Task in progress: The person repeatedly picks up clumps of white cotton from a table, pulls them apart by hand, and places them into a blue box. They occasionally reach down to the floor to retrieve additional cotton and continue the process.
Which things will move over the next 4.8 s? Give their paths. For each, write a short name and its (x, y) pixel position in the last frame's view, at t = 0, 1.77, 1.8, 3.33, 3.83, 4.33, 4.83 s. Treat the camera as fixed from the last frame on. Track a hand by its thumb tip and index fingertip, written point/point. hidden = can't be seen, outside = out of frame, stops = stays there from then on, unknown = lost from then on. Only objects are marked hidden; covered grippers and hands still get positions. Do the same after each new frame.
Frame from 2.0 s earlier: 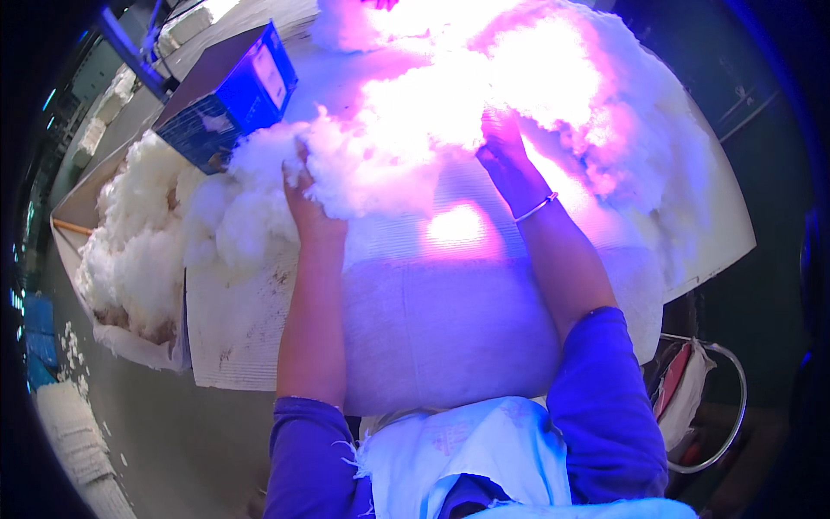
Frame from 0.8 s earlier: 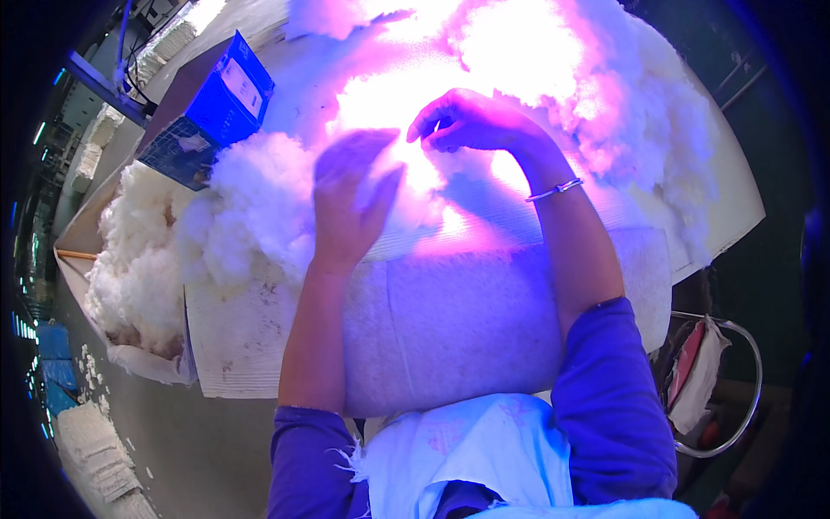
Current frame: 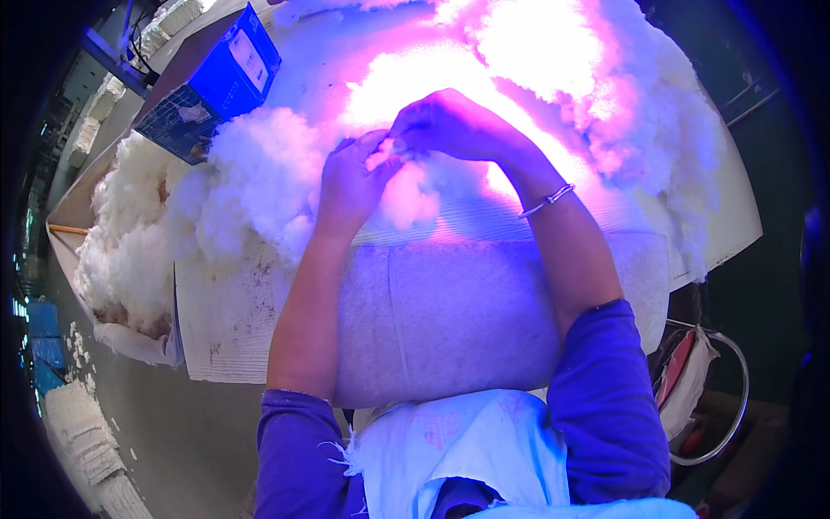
large white cotton clump: (409, 156) (420, 145) (420, 145) (408, 147) (390, 121) (395, 164) (391, 133)
left hand: (401, 161)/(386, 140) (382, 172)/(395, 155) (377, 171)/(392, 154) (404, 169)/(390, 121) (318, 152)/(304, 122) (366, 153)/(341, 97) (351, 142)/(344, 130)
right hand: (406, 140)/(399, 136) (447, 139)/(423, 127) (453, 136)/(432, 125) (408, 125)/(393, 115) (466, 94)/(472, 99) (397, 139)/(384, 127) (459, 112)/(448, 94)

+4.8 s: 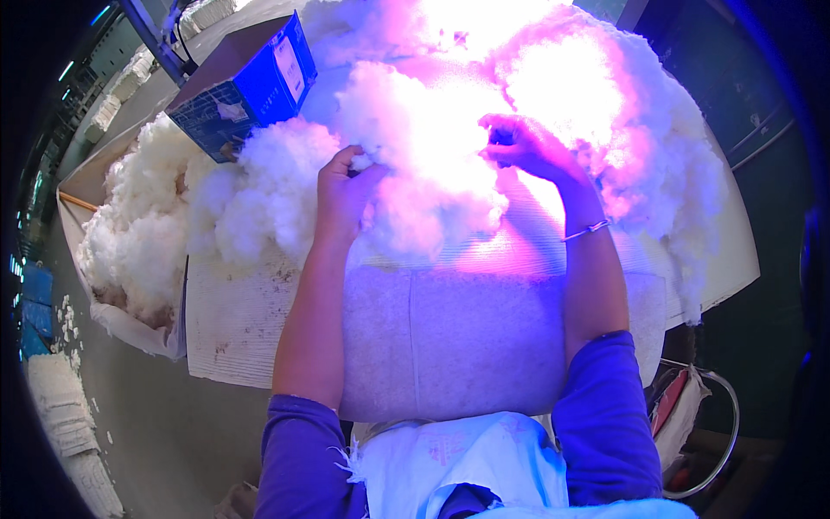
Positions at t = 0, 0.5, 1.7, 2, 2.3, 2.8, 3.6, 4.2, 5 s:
large white cotton clump: (421, 162) (434, 177) (447, 185) (439, 180) (419, 183) (415, 205) (403, 187) (437, 199) (419, 196)
tiny cotton tuft: hidden (474, 150) (474, 100) (302, 48) (226, 75) hidden hidden hidden hidden
tiny cotton tuft: hidden hidden hidden hidden hidden hidden hidden (437, 131) (239, 62)
left hand: (383, 165)/(377, 153) (395, 170)/(387, 151) (426, 178)/(415, 157) (447, 189)/(439, 172) (440, 194)/(434, 174) (356, 137)/(363, 141) (331, 141)/(342, 134) (363, 140)/(380, 140) (379, 156)/(383, 138)
right hand: (486, 149)/(477, 131) (458, 151)/(469, 154) (473, 94)/(466, 83) (322, 43)/(314, 35) (239, 34)/(244, 31) (415, 185)/(420, 151) (433, 195)/(417, 157) (446, 132)/(443, 118) (234, 49)/(234, 41)

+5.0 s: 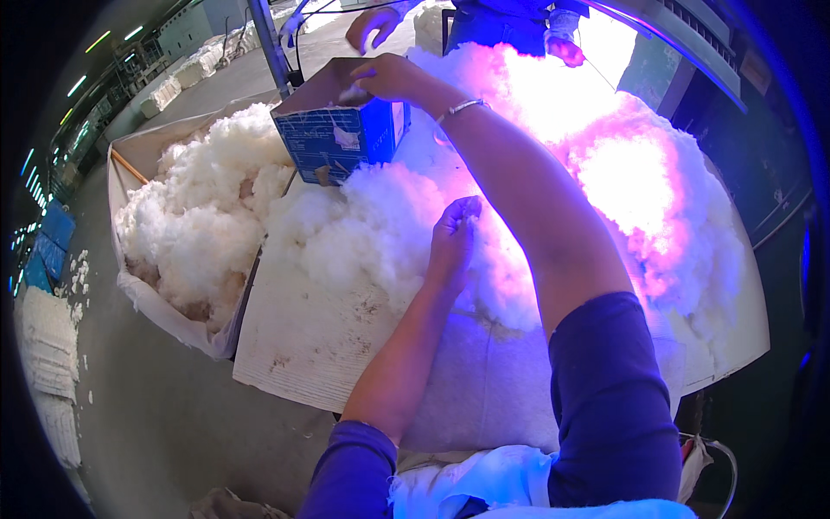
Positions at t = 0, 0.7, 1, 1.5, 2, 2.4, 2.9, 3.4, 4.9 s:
large white cotton clump: (499, 259) (497, 264) (494, 255) (493, 257) (523, 260) (533, 248) (532, 263) (525, 236) (505, 210)
tiny cotton tuft: hidden hidden hidden (504, 249) (559, 201) (413, 61) hidden hidden hidden
left hand: (471, 217)/(477, 201) (439, 192)/(446, 182) (419, 192)/(437, 182) (424, 191)/(445, 184) (504, 238)/(497, 229) (517, 234)/(496, 192) (514, 232)/(509, 221) (500, 221)/(484, 184) (461, 234)/(452, 198)
right hand: (354, 76)/(352, 68) (499, 254)/(492, 235) (524, 230)/(520, 223) (505, 257)/(504, 246) (560, 201)/(550, 199) (420, 57)/(417, 49) (443, 89)/(417, 64) (516, 259)/(517, 233) (555, 192)/(537, 184)

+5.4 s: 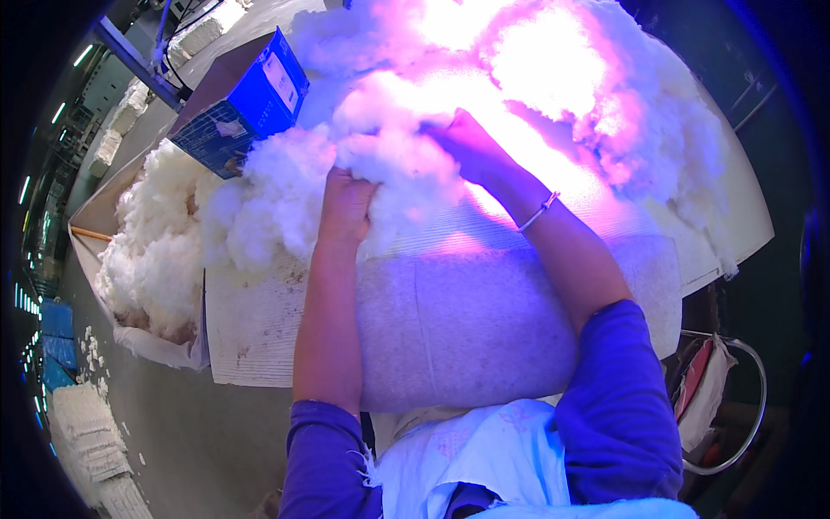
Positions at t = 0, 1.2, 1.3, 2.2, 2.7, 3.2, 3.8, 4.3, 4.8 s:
large white cotton clump: (396, 145) (412, 173) (411, 179) (411, 178) (429, 178) (410, 170) (421, 176) (425, 161) (396, 171)
tiny cotton tuft: hidden hidden hidden (410, 133) (340, 58) (225, 68) hidden hidden hidden
left hand: (380, 177)/(371, 148) (390, 179)/(384, 151) (391, 179)/(386, 151) (386, 161)/(365, 126) (438, 170)/(433, 155) (446, 183)/(430, 162) (374, 166)/(375, 140) (406, 169)/(392, 122) (358, 156)/(342, 123)
right hand: (415, 121)/(409, 121) (411, 128)/(406, 122) (410, 135)/(402, 130) (414, 129)/(409, 123) (346, 51)/(343, 44) (231, 69)/(225, 66) (416, 150)/(408, 136) (455, 115)/(434, 94) (418, 147)/(408, 127)

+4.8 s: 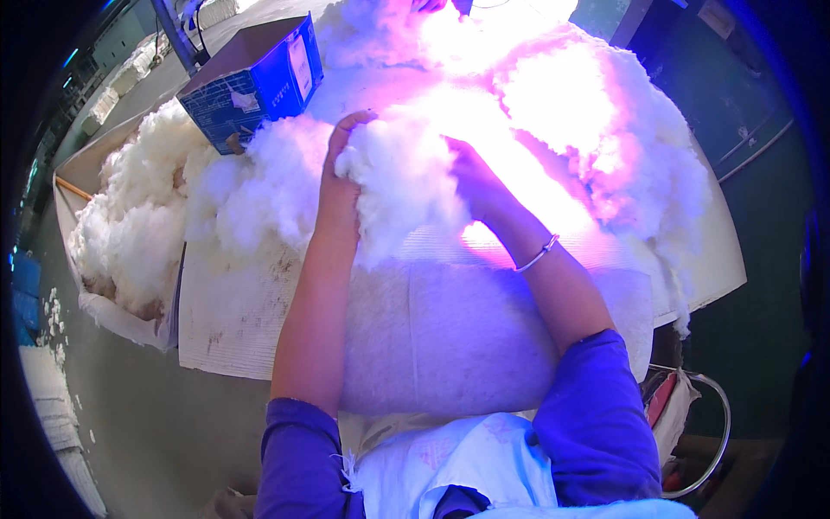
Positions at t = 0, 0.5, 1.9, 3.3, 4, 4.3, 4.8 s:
large white cotton clump: (402, 175) (432, 159) (416, 154) (436, 143) (420, 146) (411, 141) (389, 178)
fluffy white cotton heap: (270, 184) (270, 184) (307, 165) hidden hidden hidden hidden
left hand: (371, 152)/(362, 118) (364, 155)/(379, 147) (337, 178)/(338, 157) (333, 147)/(351, 137) (351, 156)/(355, 146) (305, 154)/(324, 148) (310, 171)/(334, 162)
right hand: (426, 156)/(418, 135) (468, 134)/(442, 124) (494, 126)/(475, 115) (507, 125)/(499, 113) (474, 115)/(458, 106) (519, 133)/(504, 123) (462, 148)/(449, 137)

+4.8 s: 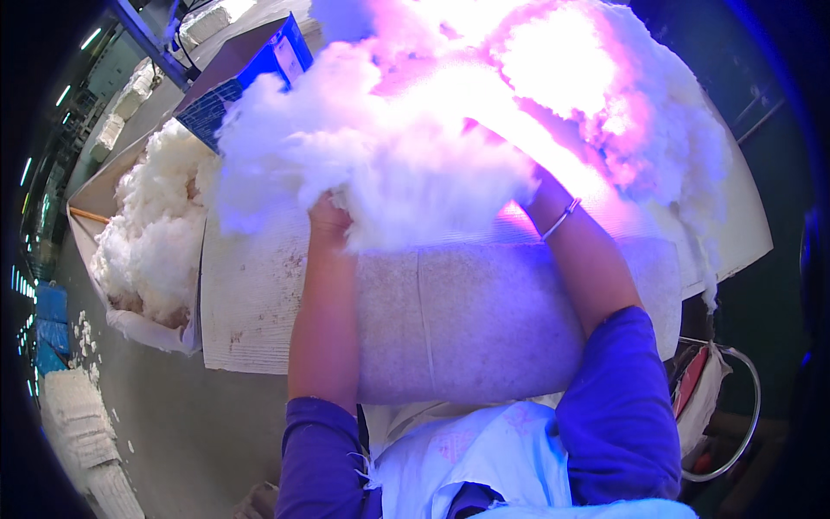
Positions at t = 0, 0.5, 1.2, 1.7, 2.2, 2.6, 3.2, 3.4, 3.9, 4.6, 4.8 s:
large white cotton clump: (396, 162) (415, 138) (440, 143) (437, 172) (179, 151) (146, 245) stops
small white cotton clump: (243, 205) (243, 205) (243, 205) (243, 205) (243, 205) (268, 174) (383, 133) (371, 135) (382, 146) (417, 141) (416, 118)
left hand: (312, 165)/(336, 154) (333, 149)/(356, 141) (324, 151)/(343, 143) (376, 144)/(390, 135) (156, 192)/(165, 180) (271, 180)/(256, 168) (333, 132)/(344, 126) (314, 137)/(336, 128) (346, 142)/(360, 132) (378, 147)/(381, 126) (355, 148)/(352, 130)
right hand: (461, 124)/(447, 114) (481, 107)/(468, 94) (502, 94)/(484, 79) (441, 148)/(430, 124) (432, 127)/(431, 107) (412, 149)/(406, 129) (454, 101)/(442, 103) (428, 125)/(427, 122) (427, 121)/(422, 117) (424, 128)/(424, 133) (463, 117)/(450, 111)

